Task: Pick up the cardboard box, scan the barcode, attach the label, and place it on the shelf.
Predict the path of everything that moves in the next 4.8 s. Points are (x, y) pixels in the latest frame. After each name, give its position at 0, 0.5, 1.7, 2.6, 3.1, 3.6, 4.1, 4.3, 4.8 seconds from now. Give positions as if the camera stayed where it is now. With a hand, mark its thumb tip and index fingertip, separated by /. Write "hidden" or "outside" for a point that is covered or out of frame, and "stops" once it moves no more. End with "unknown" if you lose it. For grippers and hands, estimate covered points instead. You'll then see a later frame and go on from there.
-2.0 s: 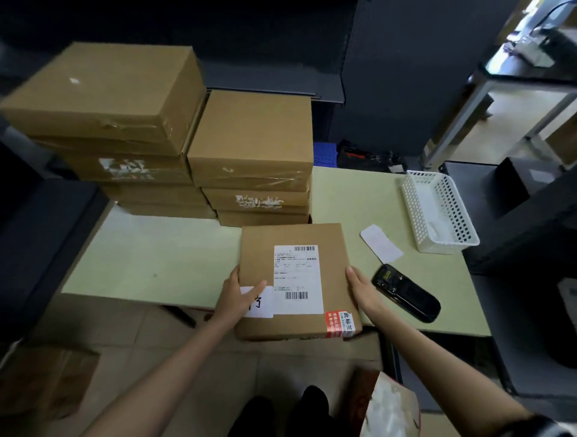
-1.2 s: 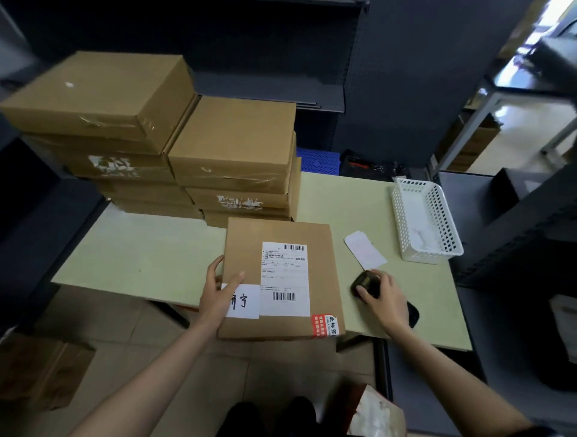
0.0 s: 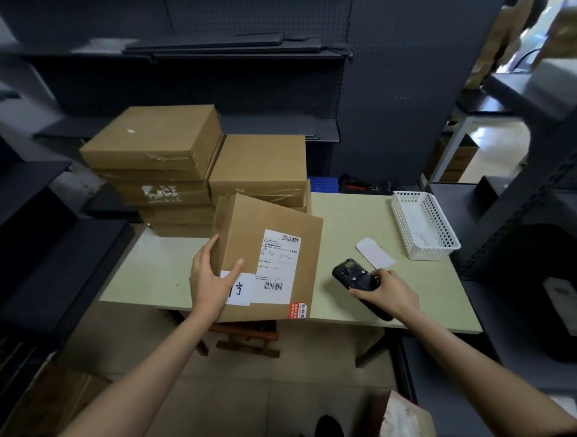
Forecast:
cardboard box with red sticker and handwritten tag: (268, 259) (255, 269) (287, 292) (309, 280) (312, 278) stops
black handheld barcode scanner: (362, 287) (328, 322) (363, 312) (390, 277) stops
white adhesive label: (375, 254) (375, 254) (375, 254) (375, 254) (375, 254) (368, 249) (371, 246) (372, 244) (342, 234)
left hand: (241, 260)/(216, 235) (234, 269)/(208, 241) (257, 282)/(240, 262) (276, 272)/(262, 267) (282, 269)/(267, 260) (282, 268)/(267, 259) (283, 268)/(266, 260) (284, 268)/(267, 259) (311, 240)/(310, 249)
right hand: (348, 289)/(368, 279) (317, 317)/(339, 312) (349, 320)/(377, 301) (377, 296)/(395, 280) (378, 264)/(389, 256) (372, 260)/(380, 250) (374, 256)/(379, 251) (381, 250)/(383, 254) (358, 237)/(358, 238)

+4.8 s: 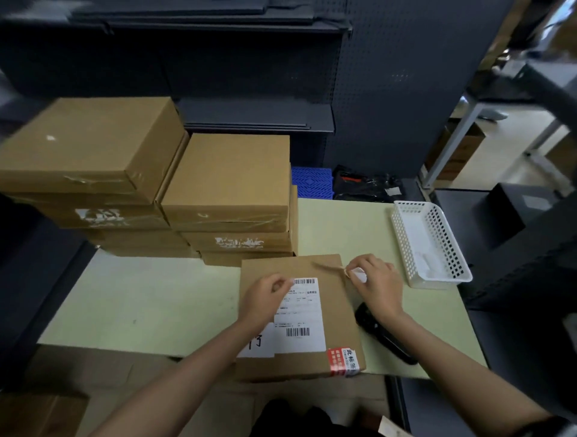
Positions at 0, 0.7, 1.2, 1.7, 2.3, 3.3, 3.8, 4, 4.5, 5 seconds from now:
white adhesive label: (332, 268) (300, 270) (292, 276) (295, 282) (289, 281) (310, 278) (341, 264) (347, 261) (352, 261) (333, 259)
translucent label backing paper: hidden hidden hidden hidden (295, 291) (337, 291) (404, 292) (442, 283) (451, 260) (440, 263)
left hand: (293, 278)/(291, 288) (274, 270)/(279, 273) (266, 272)/(269, 276) (271, 277)/(273, 279) (283, 278)/(284, 280) (292, 273)/(295, 274) (321, 256)/(329, 255) (333, 251)/(336, 252) (333, 247)/(336, 246) (313, 257)/(315, 258)
right hand: (351, 271)/(351, 272) (331, 283)/(330, 280) (325, 271)/(322, 274) (326, 279)/(322, 281) (307, 284)/(306, 290) (358, 291)/(358, 296) (423, 295)/(424, 303) (449, 282)/(448, 288) (453, 249)/(460, 256) (372, 253)/(370, 267)

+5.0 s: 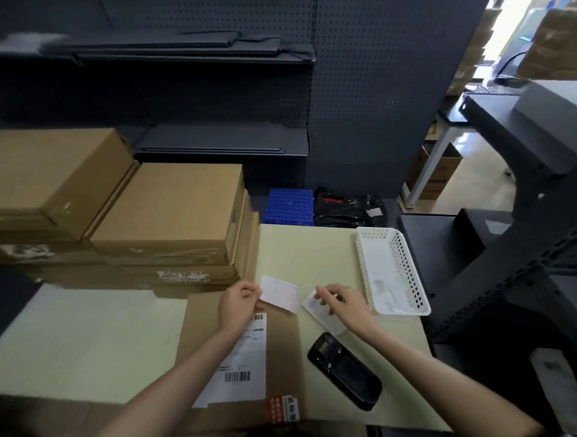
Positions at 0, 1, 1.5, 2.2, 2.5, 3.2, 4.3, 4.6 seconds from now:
cardboard box with red sticker and handwritten tag: (242, 359) (242, 359) (242, 359) (242, 359) (242, 359) (242, 358) (189, 382) outside
white adhesive label: (279, 294) (262, 297) (261, 299) (260, 300) (259, 300) (260, 300) (216, 306) (99, 351)
left hand: (258, 292)/(260, 293) (239, 294)/(239, 297) (241, 297)/(240, 299) (239, 299)/(243, 284) (238, 298)/(242, 282) (207, 317)/(203, 297) (115, 362)/(101, 337) outside
right hand: (317, 287)/(316, 302) (284, 290)/(289, 300) (281, 291)/(288, 301) (276, 307)/(279, 286) (278, 311)/(277, 292) (284, 316)/(294, 296) (249, 328)/(262, 300) (149, 363)/(163, 324)

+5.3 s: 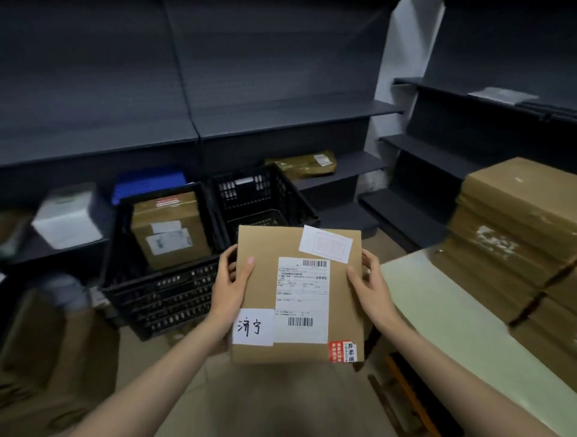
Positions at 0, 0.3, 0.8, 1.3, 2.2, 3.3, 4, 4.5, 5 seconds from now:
cardboard box with red sticker and handwritten tag: (298, 294) (220, 289) (189, 260) (174, 205) (146, 210) (157, 219) (148, 208) (159, 214) hidden
white adhesive label: (325, 244) (241, 244) (204, 220) (187, 172) (159, 202) (162, 227) (155, 220) (175, 217) hidden
left hand: (251, 257)/(239, 244) (177, 262)/(165, 249) (147, 246)/(134, 234) (133, 196)/(122, 189) (131, 211)/(134, 207) (153, 238)/(153, 220) (187, 213)/(192, 208) (265, 239)/(276, 225) (357, 307)/(380, 287)
right hand: (345, 266)/(357, 248) (270, 248)/(281, 226) (209, 220)/(213, 212) (184, 167)/(184, 170) (161, 204)/(167, 197) (181, 231)/(180, 212) (211, 218)/(208, 212) (287, 244)/(288, 236) (385, 337)/(394, 307)

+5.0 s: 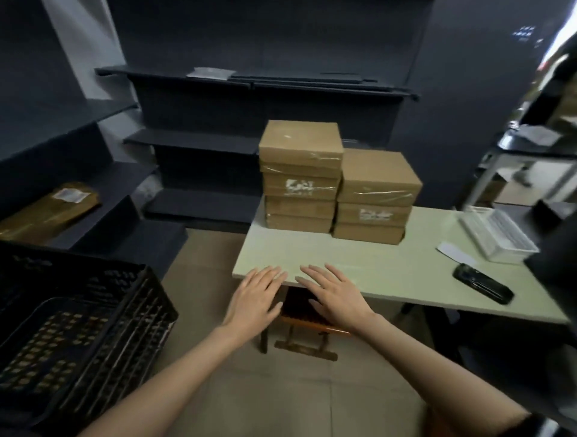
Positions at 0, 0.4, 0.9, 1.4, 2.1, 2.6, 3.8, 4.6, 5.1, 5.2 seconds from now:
plain cardboard box with shipping label: (379, 176) (379, 176) (379, 176) (379, 176) (377, 179) (377, 180) (415, 221) (410, 259) (391, 250) (390, 249)
left hand: (280, 310)/(282, 278) (358, 276)/(364, 248) (385, 197)/(382, 185) (384, 164)/(379, 150) (376, 164)/(365, 157) (375, 165)/(357, 158) (389, 205)/(374, 199) (400, 229)/(377, 225) (403, 223)/(382, 207) (409, 227)/(389, 208)
right hand: (313, 310)/(302, 283) (389, 283)/(385, 258) (414, 214)/(415, 194) (410, 165)/(407, 162) (410, 169)/(412, 162) (411, 168)/(414, 168) (460, 218)/(466, 213) (450, 262)/(456, 255) (427, 237)/(422, 232) (426, 228)/(420, 222)

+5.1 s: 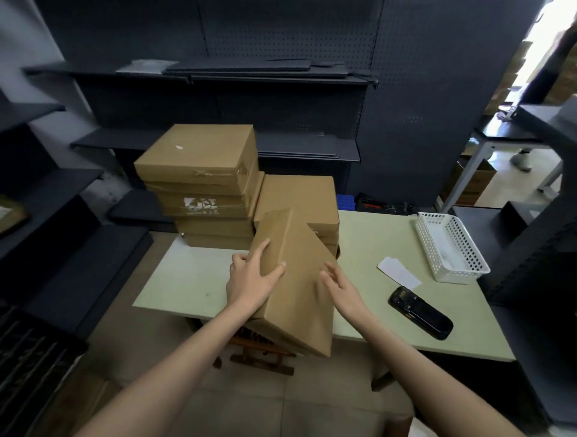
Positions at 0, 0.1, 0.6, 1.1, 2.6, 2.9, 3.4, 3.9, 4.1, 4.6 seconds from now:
black handheld barcode scanner: (420, 313) (420, 313) (420, 313) (420, 313) (420, 313) (422, 316) (420, 318) (416, 313) (412, 312) (408, 311)
plain cardboard box with shipping label: (290, 283) (288, 284) (323, 290) (372, 308) (317, 293) (320, 297) (346, 300) (356, 301) (362, 299) (340, 298)
left hand: (284, 260)/(266, 237) (291, 265)/(274, 238) (320, 266)/(315, 245) (350, 297)/(347, 283) (291, 285)/(270, 263) (301, 291)/(282, 279) (329, 291)/(305, 283) (336, 294)/(311, 281) (346, 291)/(313, 279) (318, 291)/(293, 273)
right hand: (321, 273)/(325, 262) (317, 262)/(320, 251) (349, 263)/(353, 249) (410, 277)/(406, 274) (364, 286)/(363, 285) (393, 302)/(396, 293) (420, 316)/(436, 298) (413, 319)/(429, 301) stops

